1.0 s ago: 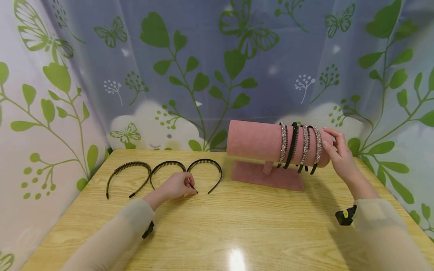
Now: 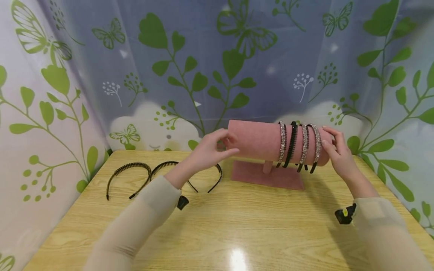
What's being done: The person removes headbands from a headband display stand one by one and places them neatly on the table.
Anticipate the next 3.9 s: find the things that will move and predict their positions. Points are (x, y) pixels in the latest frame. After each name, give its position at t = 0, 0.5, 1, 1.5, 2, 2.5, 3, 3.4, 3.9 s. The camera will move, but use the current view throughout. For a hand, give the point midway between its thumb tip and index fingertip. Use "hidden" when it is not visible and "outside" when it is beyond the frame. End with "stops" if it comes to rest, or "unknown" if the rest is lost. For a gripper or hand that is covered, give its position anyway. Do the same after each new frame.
silver rhinestone headband: (283, 142) (283, 142) (283, 142) (280, 142) (266, 141) (251, 139) (238, 139) stops
left hand: (237, 147) (274, 129) (285, 133) (280, 137) (267, 135) (252, 133) (241, 132) stops

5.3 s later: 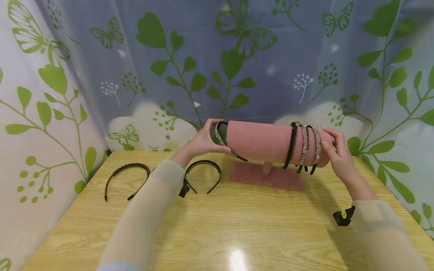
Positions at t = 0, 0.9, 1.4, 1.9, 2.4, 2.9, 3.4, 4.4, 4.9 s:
silver rhinestone headband: (222, 139) (188, 156) (144, 168) (113, 195) (112, 213) (116, 226) (118, 229) (113, 230) (112, 225)
left hand: (225, 135) (187, 151) (143, 161) (120, 177) (129, 196) (136, 212) (139, 214) (108, 218) (106, 219)

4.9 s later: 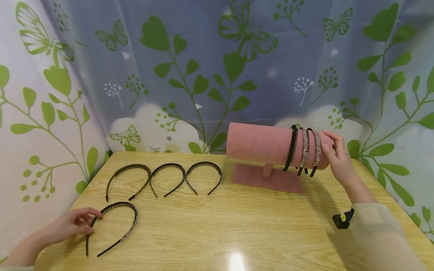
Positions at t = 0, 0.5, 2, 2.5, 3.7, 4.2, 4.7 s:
silver rhinestone headband: (113, 224) (106, 221) stops
thick black toothed headband: (293, 148) (293, 148) (293, 148) (293, 148) (284, 147) (255, 143) (240, 142)
left hand: (107, 219) (99, 216) (219, 163) (259, 141) (284, 140) (256, 137) (242, 136)

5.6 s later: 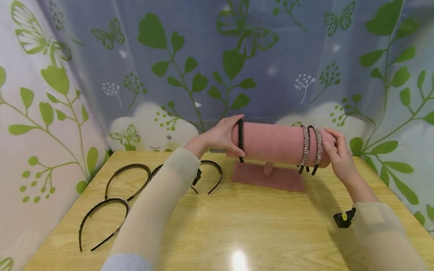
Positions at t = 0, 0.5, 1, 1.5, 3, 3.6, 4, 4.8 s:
thick black toothed headband: (241, 140) (237, 139) (226, 139) (225, 142) (190, 167) (168, 199) (169, 218) (170, 230)
left hand: (244, 133) (241, 133) (230, 134) (227, 137) (184, 154) (182, 183) (186, 201) (192, 217)

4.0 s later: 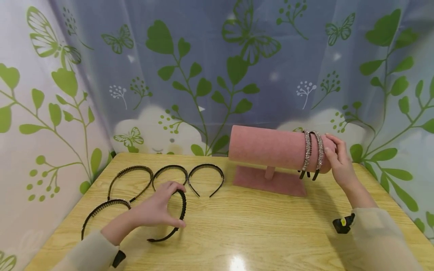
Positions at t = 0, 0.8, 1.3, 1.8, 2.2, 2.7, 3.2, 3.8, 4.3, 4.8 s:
thick black toothed headband: (174, 217) (174, 230) (167, 228) (166, 228) (156, 231) (153, 227) (155, 223) (153, 215) stops
left hand: (188, 203) (194, 219) (189, 204) (185, 207) (173, 205) (163, 202) (161, 200) (198, 177) (253, 146) (292, 138)

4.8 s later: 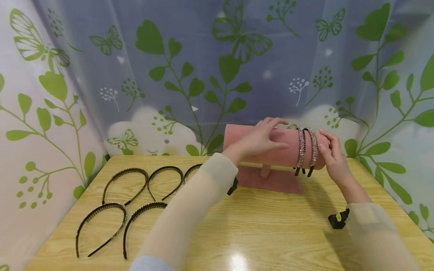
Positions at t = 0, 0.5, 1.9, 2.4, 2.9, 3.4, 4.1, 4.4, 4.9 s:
silver rhinestone headband: (301, 150) (301, 150) (262, 145) (244, 144) (242, 144) (241, 144) (235, 142) (227, 142) (211, 148)
left hand: (286, 136) (301, 141) (262, 141) (246, 139) (245, 137) (246, 136) (240, 138) (232, 138) (210, 144)

